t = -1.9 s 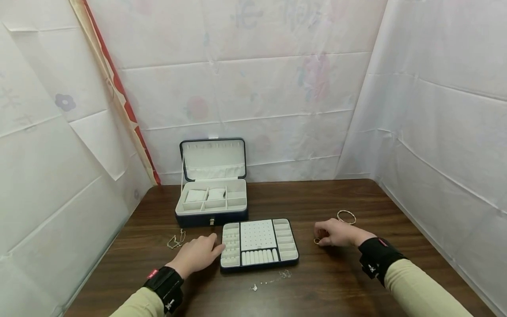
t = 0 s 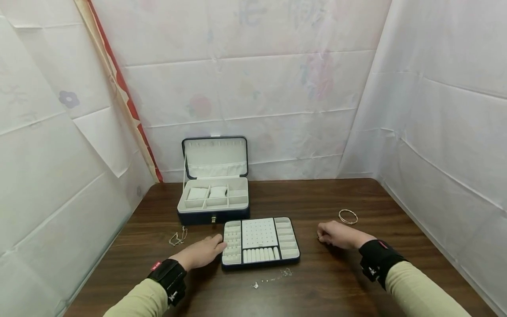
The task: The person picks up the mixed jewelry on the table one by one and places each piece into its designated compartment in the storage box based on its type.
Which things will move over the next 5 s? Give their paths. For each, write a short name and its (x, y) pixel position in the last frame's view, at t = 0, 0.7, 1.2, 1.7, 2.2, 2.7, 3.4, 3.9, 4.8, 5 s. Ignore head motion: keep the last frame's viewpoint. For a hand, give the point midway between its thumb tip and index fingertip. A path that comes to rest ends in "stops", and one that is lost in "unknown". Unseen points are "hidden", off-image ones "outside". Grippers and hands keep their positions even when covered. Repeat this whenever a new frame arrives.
gold ring: hidden hidden (307, 230) (299, 233) (292, 236) (286, 242) (281, 247) (275, 251) stops
right hand: (315, 240) (310, 236) (302, 230) (294, 233) (287, 237) (282, 244) (277, 250) (271, 254) stops

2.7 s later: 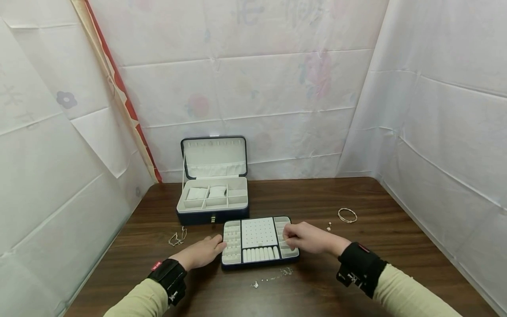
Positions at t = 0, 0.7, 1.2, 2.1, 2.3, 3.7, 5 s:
gold ring: (286, 241) (280, 246) (275, 250) (274, 253) (274, 253) hidden hidden
right hand: (281, 243) (276, 250) (271, 253) (269, 255) stops

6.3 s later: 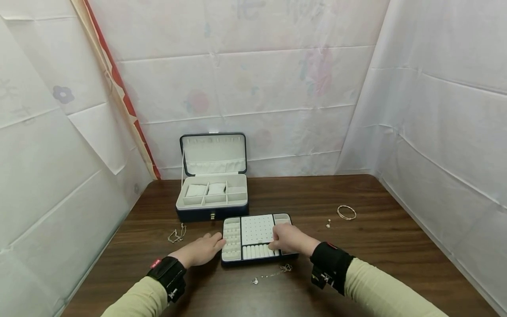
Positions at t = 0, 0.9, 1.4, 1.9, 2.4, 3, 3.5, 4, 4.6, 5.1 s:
right hand: (267, 247) (279, 226) (294, 214) (308, 210) (319, 218) (323, 221) (322, 221) (325, 223) stops

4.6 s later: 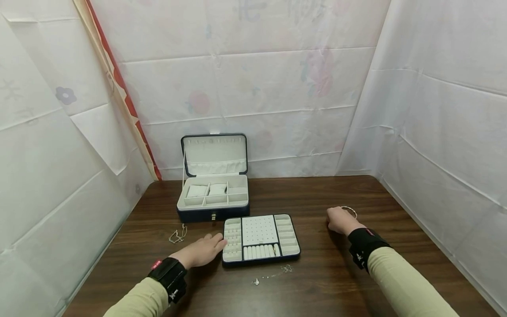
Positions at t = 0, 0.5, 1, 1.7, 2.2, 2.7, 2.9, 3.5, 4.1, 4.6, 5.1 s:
pearl drop earring: hidden hidden (323, 221) (311, 211) (307, 211) (301, 212) (298, 213) (291, 216) (287, 220) (284, 225) (281, 231)
right hand: (326, 224) (326, 225) (319, 220) (307, 208) (302, 207) (295, 208) (291, 208) (284, 211) (280, 217) (277, 222) (273, 229)

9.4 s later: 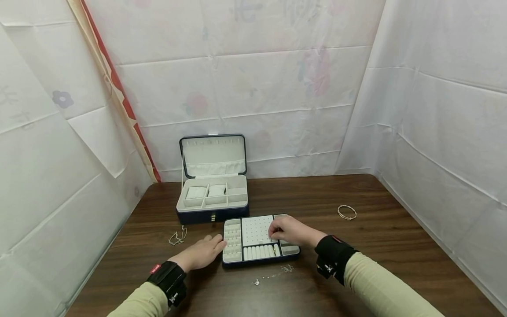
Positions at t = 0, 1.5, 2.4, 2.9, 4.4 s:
right hand: (264, 239) (264, 238) (264, 237) (264, 234) (291, 214)

